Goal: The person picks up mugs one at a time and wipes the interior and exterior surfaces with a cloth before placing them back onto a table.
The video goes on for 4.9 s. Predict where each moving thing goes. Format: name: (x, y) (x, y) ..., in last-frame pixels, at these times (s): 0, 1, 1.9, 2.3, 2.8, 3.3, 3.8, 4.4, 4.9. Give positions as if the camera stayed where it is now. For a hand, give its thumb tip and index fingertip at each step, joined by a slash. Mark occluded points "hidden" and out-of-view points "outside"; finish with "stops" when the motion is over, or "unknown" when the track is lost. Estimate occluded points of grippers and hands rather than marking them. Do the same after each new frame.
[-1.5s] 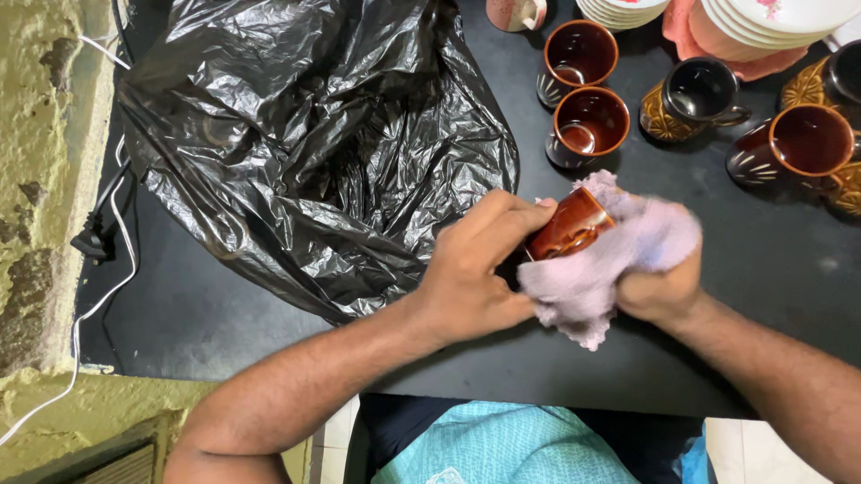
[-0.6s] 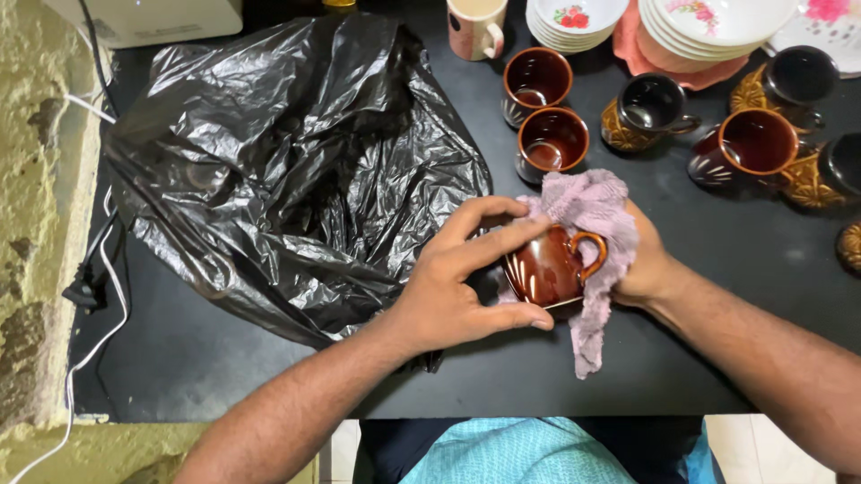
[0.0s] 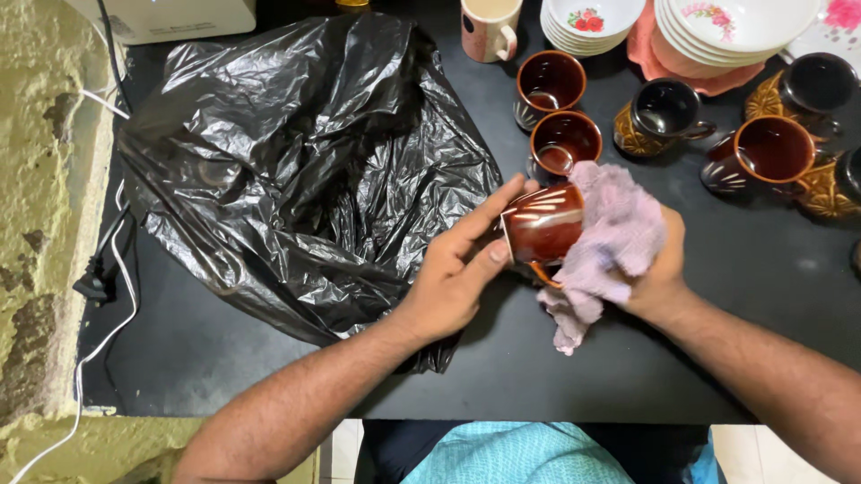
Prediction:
small glossy brown mug: (545, 225) (555, 221) (569, 218) (536, 241) hidden hidden hidden (517, 239) (521, 240)
pink cloth: (608, 245) (590, 255) (583, 252) (559, 267) (538, 271) (528, 269) (529, 262) (546, 274) (542, 289)
left hand: (515, 250)/(515, 184) (541, 289)/(519, 224) (527, 302)/(523, 284) (551, 310)/(535, 248) (538, 291)/(529, 236) (495, 262)/(496, 254) (497, 259)/(483, 251) (516, 281)/(530, 260) (477, 264)/(510, 239)
right hand: (599, 237)/(594, 193) (570, 234)/(587, 159) (595, 235)/(612, 149) (543, 297)/(564, 190) (530, 306)/(547, 203) (559, 274)/(534, 223) (541, 265)/(543, 228) (546, 274)/(550, 191) (559, 276)/(542, 251)

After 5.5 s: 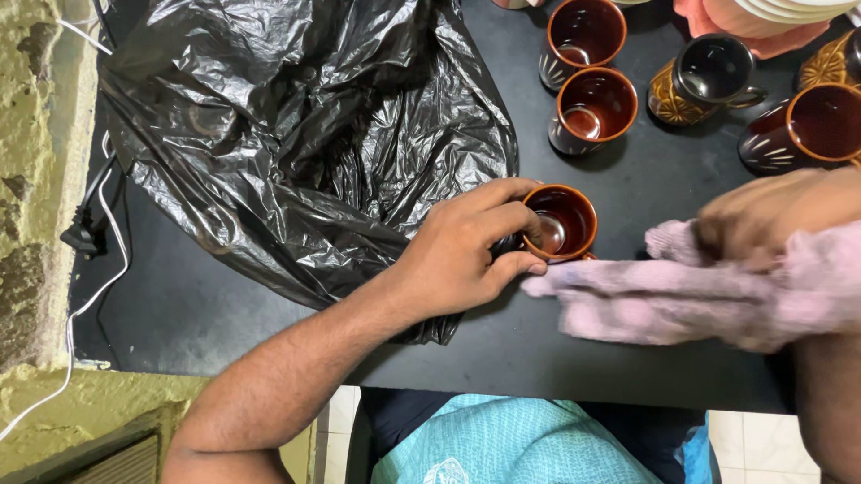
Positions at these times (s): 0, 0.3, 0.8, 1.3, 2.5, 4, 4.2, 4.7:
pink cloth: (720, 289) (777, 253) (759, 226) (692, 360) (523, 200) (528, 201) (523, 202) (536, 210)
left hand: (540, 269)/(534, 233) (539, 278)/(538, 233) (559, 280)/(561, 194) (569, 391)/(589, 370) (554, 288)/(553, 239) (570, 302)/(562, 251) (567, 310)/(554, 256) (569, 299)/(565, 250)
right hand: (672, 324)/(643, 274) (692, 371)/(671, 319) (703, 382)/(702, 334) (695, 408)/(697, 352) (587, 262)/(580, 225) (586, 259)/(589, 166) (583, 259)/(569, 189) (578, 265)/(568, 198)

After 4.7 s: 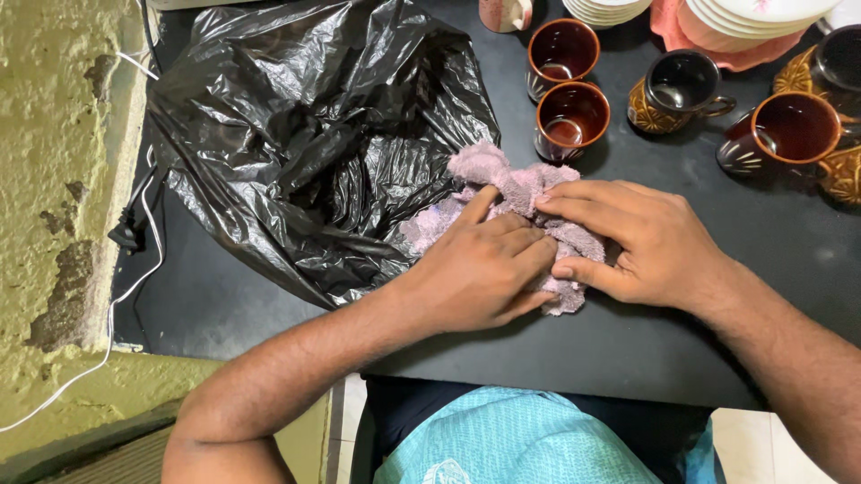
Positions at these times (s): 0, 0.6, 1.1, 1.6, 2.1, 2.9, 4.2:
pink cloth: (518, 215) (540, 232) (523, 223) (521, 233) (512, 225) (515, 230) (520, 238)
left hand: (550, 299)/(546, 252) (554, 299)/(520, 243) (544, 308)/(528, 235) (556, 311)/(571, 206) (550, 303)/(567, 238) (525, 294)/(559, 249) (521, 314)/(550, 267)
right hand: (558, 266)/(547, 204) (570, 286)/(569, 198) (550, 292)/(552, 259) (566, 283)/(598, 238) (534, 294)/(546, 226) (558, 274)/(566, 207) (557, 297)/(554, 202)

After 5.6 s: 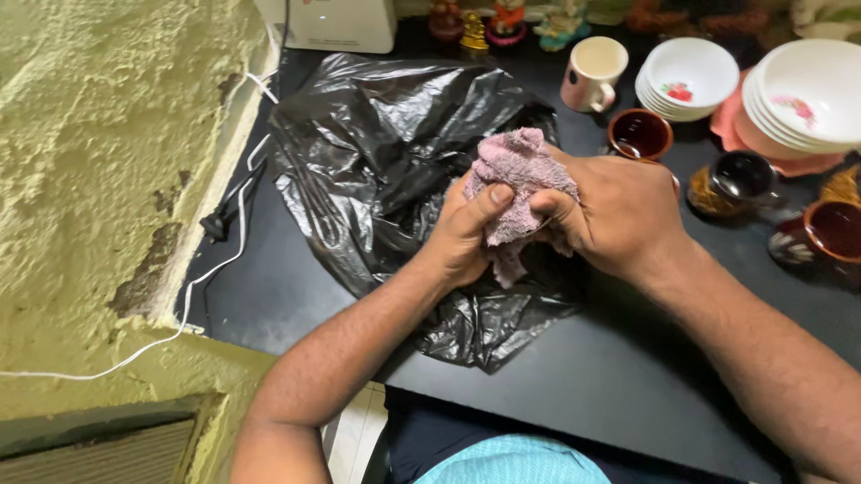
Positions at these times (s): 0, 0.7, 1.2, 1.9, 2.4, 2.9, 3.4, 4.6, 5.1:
small glossy brown mug: hidden (554, 186) (552, 190) (550, 196) (501, 185) (503, 183) (507, 193) (507, 214) (512, 205)
pink cloth: (518, 188) (528, 185) (535, 196) (505, 183) (509, 211) (503, 206) (537, 189) (492, 193) (492, 188)
left hand: (508, 192)/(528, 159) (515, 195)/(535, 176) (541, 214)/(547, 187) (512, 191)/(531, 167) (457, 157)/(512, 154) (432, 156)/(499, 152) (459, 165)/(512, 166) (481, 160)/(521, 172) (477, 159)/(514, 169)
right hand: (530, 205)/(537, 138) (544, 195)/(533, 154) (537, 201)/(527, 145) (524, 238)/(542, 129) (516, 246)/(558, 119) (552, 212)/(547, 203) (580, 149)/(563, 147) (515, 273)/(512, 200) (513, 270)/(508, 203)

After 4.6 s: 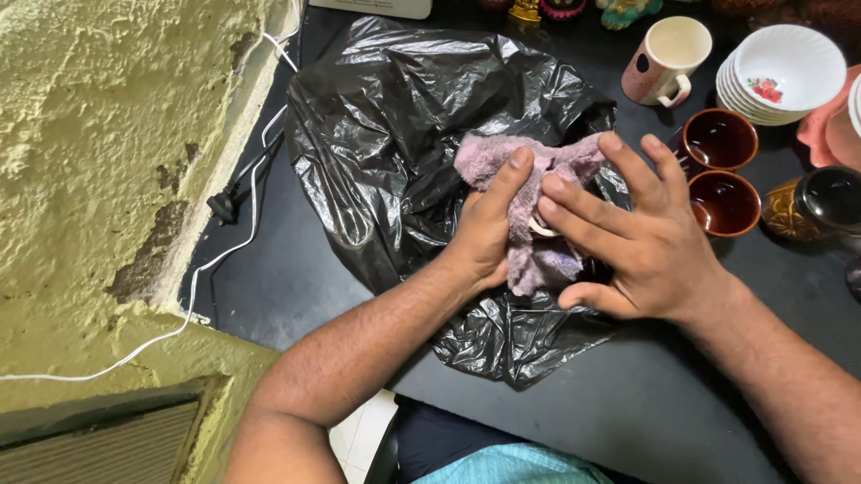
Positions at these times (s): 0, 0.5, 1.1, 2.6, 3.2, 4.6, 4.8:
small glossy brown mug: (543, 218) (551, 208) hidden (529, 201) (571, 280) hidden hidden
pink cloth: (531, 195) (529, 188) (532, 188) (541, 189) (575, 240) (546, 199) (558, 203)
left hand: (520, 154)/(562, 169) (516, 153)/(556, 166) (518, 155)/(555, 166) (481, 144)/(543, 163) (530, 194)/(590, 207) (519, 170)/(563, 160) (535, 195)/(544, 151)
right hand: (556, 292)/(557, 206) (554, 288)/(554, 210) (536, 305)/(539, 209) (552, 288)/(569, 231) (617, 233)/(590, 195) (503, 321)/(563, 200) (553, 306)/(605, 139)

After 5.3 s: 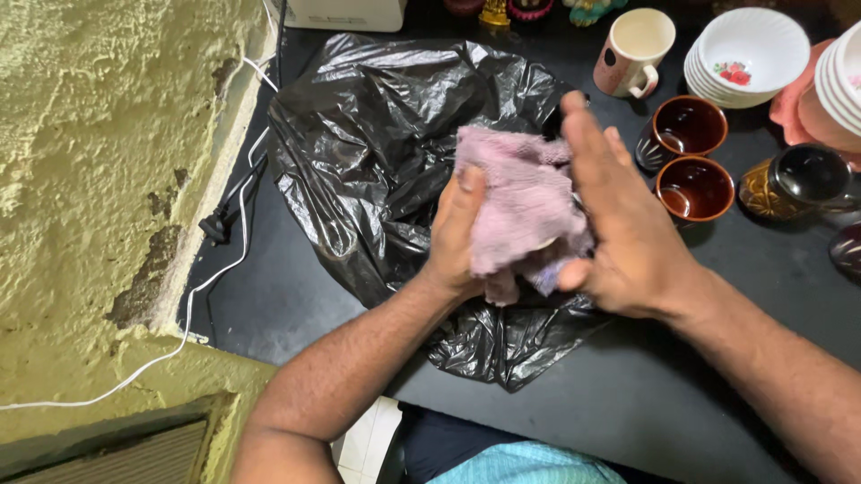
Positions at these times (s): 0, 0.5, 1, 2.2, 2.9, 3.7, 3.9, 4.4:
pink cloth: (522, 208) (507, 186) (523, 211) (503, 224) (488, 201) (481, 188) (501, 201) (485, 185)
left hand: (470, 169)/(516, 159) (426, 153)/(507, 145) (456, 186)/(518, 170) (501, 175)/(535, 163) (462, 155)/(507, 146) (448, 156)/(487, 138) (469, 168)/(502, 145) (445, 155)/(481, 137)
right hand: (544, 289)/(561, 131) (564, 201)/(549, 188) (598, 170)/(556, 181) (513, 267)/(506, 200) (506, 276)/(506, 195) (497, 320)/(504, 197) (513, 296)/(519, 180) (511, 304)/(517, 187)

